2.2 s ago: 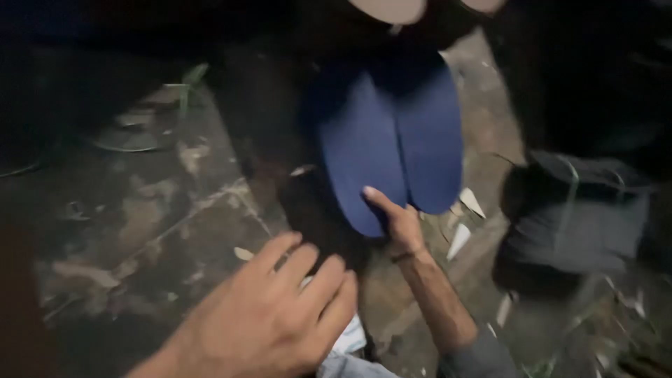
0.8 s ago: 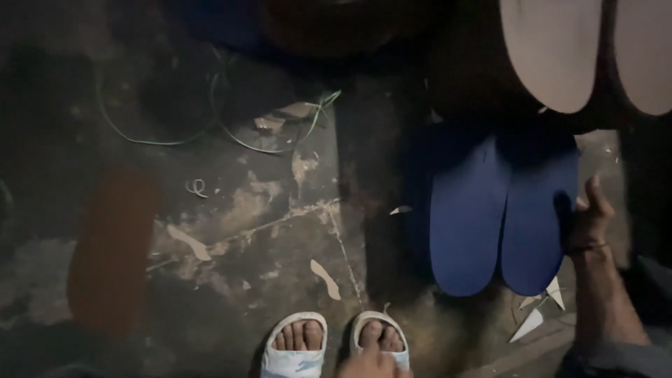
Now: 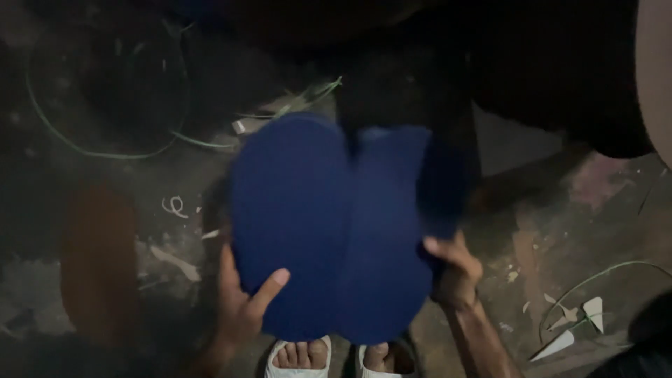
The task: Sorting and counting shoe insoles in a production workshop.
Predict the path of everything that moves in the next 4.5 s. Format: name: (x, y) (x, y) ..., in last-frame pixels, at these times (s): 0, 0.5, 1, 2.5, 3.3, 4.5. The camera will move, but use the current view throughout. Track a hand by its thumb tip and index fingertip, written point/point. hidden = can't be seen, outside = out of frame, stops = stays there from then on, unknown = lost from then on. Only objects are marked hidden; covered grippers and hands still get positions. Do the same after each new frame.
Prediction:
double stack of blue insoles: (341, 226) (307, 148) (344, 128) stops
left hand: (289, 271)/(260, 224) (270, 213)/(226, 169) (397, 335)/(438, 303) outside outside outside
right hand: (438, 248)/(428, 243) (422, 153)/(399, 150) (506, 304)/(515, 290) outside outside outside

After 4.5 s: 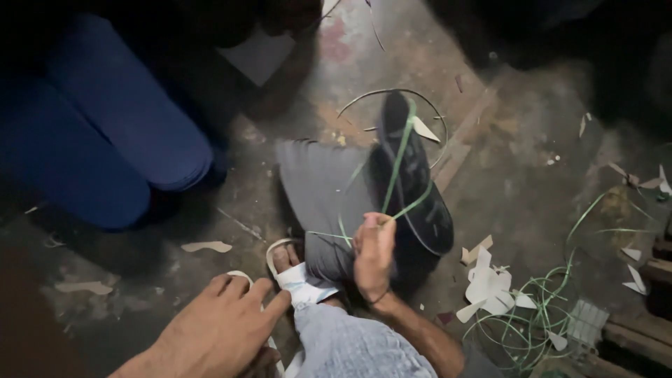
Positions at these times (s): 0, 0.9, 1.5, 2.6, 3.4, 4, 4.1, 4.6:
tied bundle of gray insoles: (362, 200) (356, 192) (371, 189) (485, 216) (485, 216) (487, 143) (492, 138) (499, 157)
green twine tie: (397, 184) (372, 185) (387, 170) (455, 366) hidden hidden hidden hidden
left hand: (266, 353)/(275, 302) (272, 360)/(276, 301) (262, 358)/(270, 305) (261, 371)/(268, 305) (258, 369)/(262, 304) (258, 366)/(264, 303) (261, 362)/(266, 299) (263, 368)/(267, 302)
right hand: (373, 219)/(367, 218) (378, 185)/(364, 181) (400, 179)/(385, 189) outside/(440, 371) (467, 261)/(516, 250) (537, 148)/(556, 134) (502, 135)/(517, 121) (440, 219)/(442, 183)

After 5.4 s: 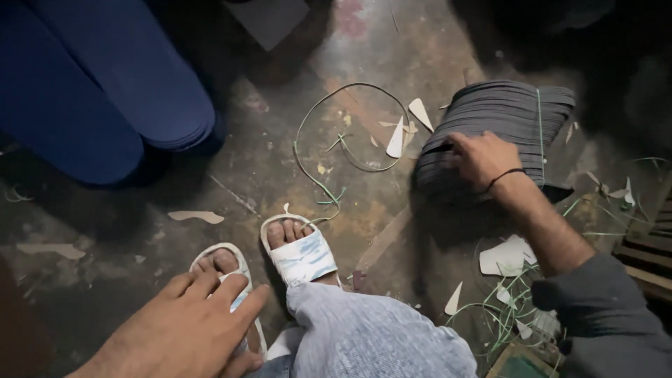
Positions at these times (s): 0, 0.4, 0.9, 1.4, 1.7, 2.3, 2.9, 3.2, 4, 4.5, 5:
tied bundle of gray insoles: (496, 142) (498, 137) (420, 136) stops
small stack of gray and black insoles: hidden hidden (295, 155) (288, 163) (286, 184) (309, 165) (263, 214) (251, 226) (211, 225) (227, 226) (240, 222)
gray insole: hidden hidden hidden hidden hidden hidden hidden hidden hidden (277, 125) (262, 134)
right hand: (454, 160)/(450, 139) (457, 168)/(439, 134) (309, 163)/(285, 128) (307, 169)/(302, 118) (310, 199)/(301, 161) (312, 183)/(327, 157) (286, 202)/(293, 168) (355, 106)/(354, 101) (270, 201)/(270, 151) (343, 157)/(337, 130) (322, 140)/(344, 96)

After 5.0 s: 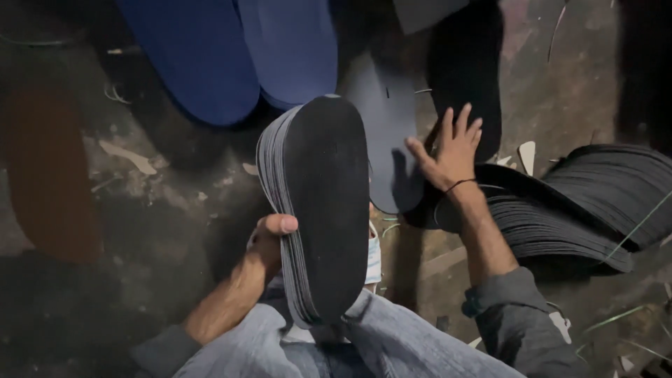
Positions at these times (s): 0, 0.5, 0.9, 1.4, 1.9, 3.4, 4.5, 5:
tied bundle of gray insoles: (572, 210) (578, 208) (538, 228) stops
black insole: (467, 82) (445, 99) (445, 99) hidden hidden hidden hidden hidden
black insole: hidden hidden hidden hidden hidden hidden (411, 137) (457, 113)
left hand: (288, 224)/(331, 208) (285, 231)/(333, 212) (301, 232)/(348, 206) (310, 238)/(347, 200) (311, 232)/(327, 186) (321, 234)/(339, 181) stops
right hand: (408, 150)/(450, 115) (452, 219)/(470, 222) (393, 210)/(396, 190) (463, 145)/(476, 123) (376, 187)/(385, 162) (408, 160)/(414, 139) (444, 160)/(453, 141) (402, 158)/(411, 136)

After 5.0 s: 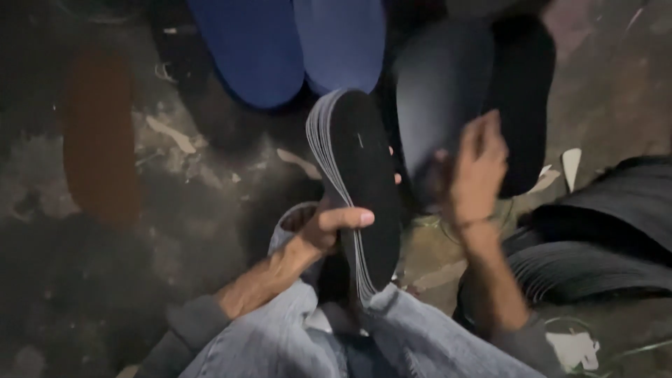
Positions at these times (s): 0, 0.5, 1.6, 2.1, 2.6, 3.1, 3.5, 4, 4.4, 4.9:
small stack of gray and black insoles: (357, 189) (366, 180) (356, 186) (366, 174) (359, 178) (356, 179) (355, 181) (359, 184) (361, 183) hidden
black insole: hidden hidden hidden hidden (441, 135) (531, 85) hidden hidden hidden hidden
left hand: (364, 214)/(384, 168) (368, 211)/(394, 174) (367, 212)/(389, 183) (366, 207)/(387, 183) (361, 206)/(371, 200) (373, 201)/(388, 174) (366, 209)/(390, 138) (371, 211)/(380, 144) (368, 210)/(377, 161) (379, 216)/(388, 174)
right hand: (452, 148)/(465, 126) (444, 172)/(457, 150) (449, 159)/(464, 131) (421, 175)/(437, 147) (475, 165)/(485, 138) (468, 143)/(478, 112) (528, 132)/(544, 113) (405, 180)/(412, 154) (415, 185)/(423, 167) (455, 234)/(482, 206)

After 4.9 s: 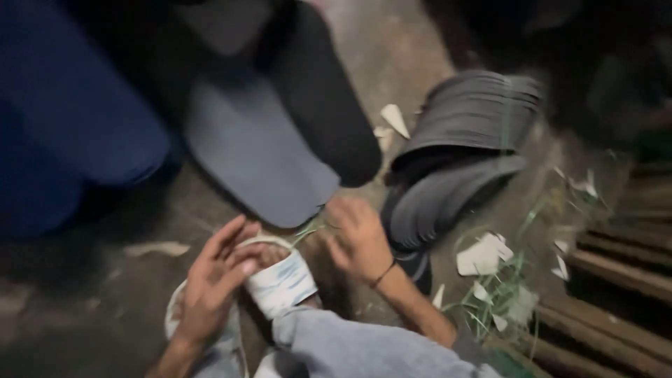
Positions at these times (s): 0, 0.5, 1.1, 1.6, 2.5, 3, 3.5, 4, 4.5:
small stack of gray and black insoles: hidden hidden hidden (414, 228) (249, 213) (234, 238) (242, 241) (244, 231) (215, 221)
left hand: (246, 264)/(241, 219) (265, 270)/(269, 235) (265, 277)/(269, 242) (266, 280)/(269, 249) (221, 268)/(168, 223) (203, 265)/(155, 227) (195, 269)/(131, 232) (195, 249)/(168, 221) (171, 254)/(105, 224)
right hand: (335, 232)/(337, 198) (448, 231)/(464, 193) (412, 219)/(389, 189) (399, 212)/(399, 208) (263, 218)/(234, 185) (267, 244)/(245, 222) (319, 258)/(317, 219) (297, 237)/(293, 206) (279, 235)/(277, 200)

